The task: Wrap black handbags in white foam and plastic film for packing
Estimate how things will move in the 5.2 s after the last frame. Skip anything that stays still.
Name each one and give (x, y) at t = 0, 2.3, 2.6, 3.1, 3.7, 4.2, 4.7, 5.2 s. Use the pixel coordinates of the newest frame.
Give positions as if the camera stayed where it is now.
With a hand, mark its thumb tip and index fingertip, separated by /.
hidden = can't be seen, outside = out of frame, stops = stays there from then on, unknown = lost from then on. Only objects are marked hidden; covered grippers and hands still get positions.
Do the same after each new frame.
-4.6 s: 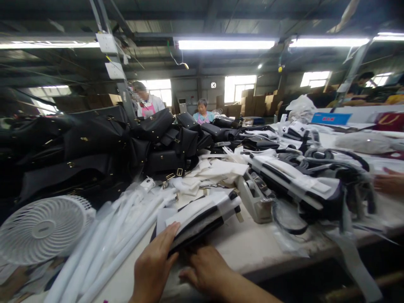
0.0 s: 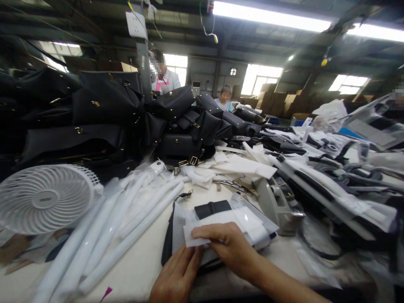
black handbag wrapped in white foam and film: (220, 229) (220, 229) (221, 231) (223, 235) (223, 237) (225, 236) (226, 237) (222, 232)
left hand: (185, 266)/(200, 248) (184, 264)/(194, 251) (194, 268)/(197, 249) (188, 268)/(194, 249) (182, 280)/(189, 246) (189, 272)/(198, 252) (183, 269)/(200, 253) (185, 264)/(197, 248)
right hand: (205, 242)/(191, 238) (206, 272)/(189, 270) (210, 274)/(194, 275) (209, 278)/(192, 282) (213, 298)/(200, 292) outside/(199, 291) (204, 283)/(201, 260) (199, 253)/(200, 254)

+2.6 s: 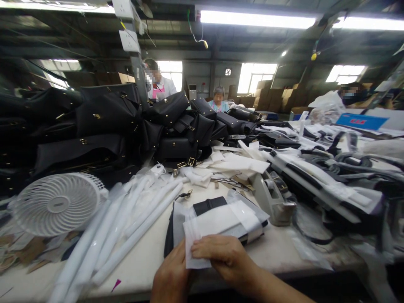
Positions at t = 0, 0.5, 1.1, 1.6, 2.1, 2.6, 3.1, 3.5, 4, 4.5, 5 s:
left hand: (193, 260)/(196, 242) (188, 260)/(193, 242) (182, 271)/(188, 240) (188, 263)/(196, 245) (183, 261)/(198, 245) (184, 255)/(195, 240) (181, 258)/(194, 244) (178, 277)/(192, 260) (179, 277)/(195, 262) (181, 276)/(195, 262) (182, 273)/(194, 260)
right hand: (204, 260)/(190, 261) (203, 263)/(188, 267) (209, 282)/(198, 277) outside/(196, 277) (201, 269)/(197, 250) (197, 245)/(198, 246) (202, 251)/(201, 250) (203, 261)/(202, 259) (215, 270)/(202, 258) (211, 296)/(196, 290) (215, 300)/(200, 287)

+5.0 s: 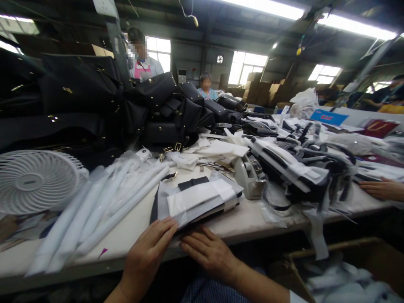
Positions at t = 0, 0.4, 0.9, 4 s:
left hand: (166, 237)/(177, 226) (166, 238)/(177, 227) (166, 237)/(178, 225) (172, 215)/(176, 216)
right hand: (194, 253)/(182, 245) (186, 246)/(182, 243) (184, 251)/(179, 251) (181, 198)/(183, 200)

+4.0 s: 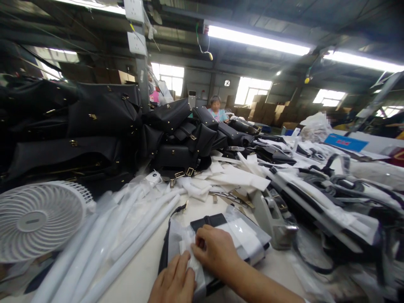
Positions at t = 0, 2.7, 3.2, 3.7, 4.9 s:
strip of clear tape: hidden (304, 263) (236, 259) (188, 248) (186, 238)
right hand: (196, 246)/(198, 248) (302, 246)/(298, 250) (241, 257)/(236, 263) (189, 240)/(192, 237) (186, 233)/(187, 221)

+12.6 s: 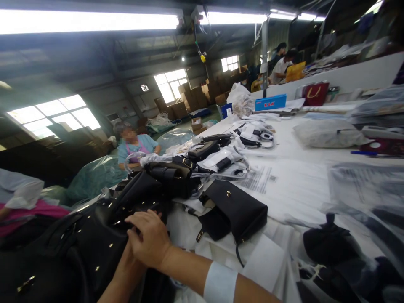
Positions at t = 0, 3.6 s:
black handbag with gold studs: (133, 215) (114, 250)

